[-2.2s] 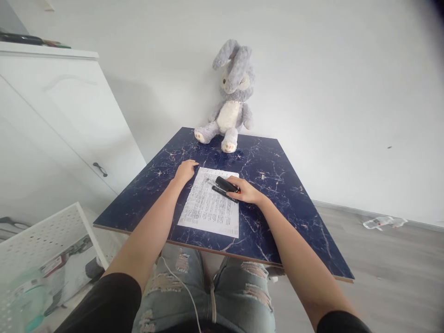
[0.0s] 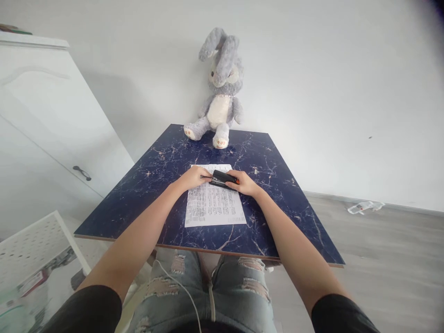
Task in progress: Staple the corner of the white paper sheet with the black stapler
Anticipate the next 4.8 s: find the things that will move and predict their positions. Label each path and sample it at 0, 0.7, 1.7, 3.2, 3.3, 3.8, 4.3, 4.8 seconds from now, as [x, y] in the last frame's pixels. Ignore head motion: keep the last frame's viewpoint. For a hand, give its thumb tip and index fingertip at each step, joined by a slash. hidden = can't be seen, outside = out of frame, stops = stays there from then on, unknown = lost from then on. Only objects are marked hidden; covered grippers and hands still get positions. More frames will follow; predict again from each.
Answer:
black stapler: [223, 179] [226, 178] [239, 175] [251, 180] [241, 175] [227, 199] [194, 188] [194, 188]
white printed paper sheet: [214, 197] [214, 197] [209, 188] [208, 194] [208, 194] [227, 205] [251, 215] [197, 193]
left hand: [211, 180]/[214, 181] [210, 184]/[216, 173] [210, 177]/[210, 167] [211, 179]/[219, 175] [210, 177]/[217, 173] [191, 162]/[198, 162] [187, 160]/[194, 161] [153, 159]/[158, 156]
right hand: [226, 183]/[225, 180] [229, 180]/[227, 179] [241, 179]/[238, 176] [246, 184]/[247, 182] [237, 177]/[239, 176] [228, 202]/[230, 200] [247, 177]/[252, 171] [191, 164]/[200, 157]

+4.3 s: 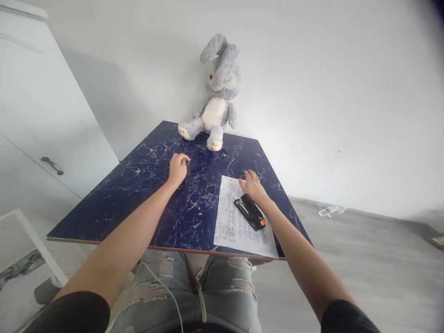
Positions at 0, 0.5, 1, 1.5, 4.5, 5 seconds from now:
white printed paper sheet: [243, 216] [190, 193] [188, 196] [218, 204] stops
left hand: [183, 160]/[190, 162] [148, 156]/[154, 154] [148, 155]/[154, 155] [168, 160]/[173, 163] unknown
right hand: [241, 180]/[245, 174] [186, 164]/[195, 158] [184, 170]/[183, 161] [207, 179]/[205, 172] unknown

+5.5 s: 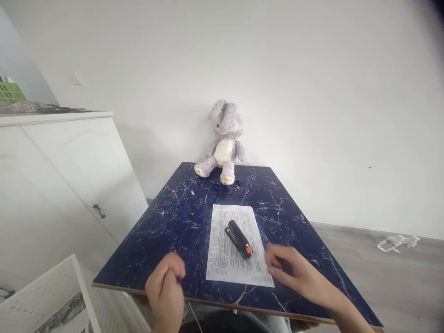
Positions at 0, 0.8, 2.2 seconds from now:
black stapler: [239, 239] [241, 240] [242, 220]
left hand: [182, 256]/[187, 268] [198, 195]/[201, 192] [223, 206]/[225, 203]
right hand: [268, 276]/[274, 278] [235, 235]/[227, 215] [246, 223]/[236, 218]

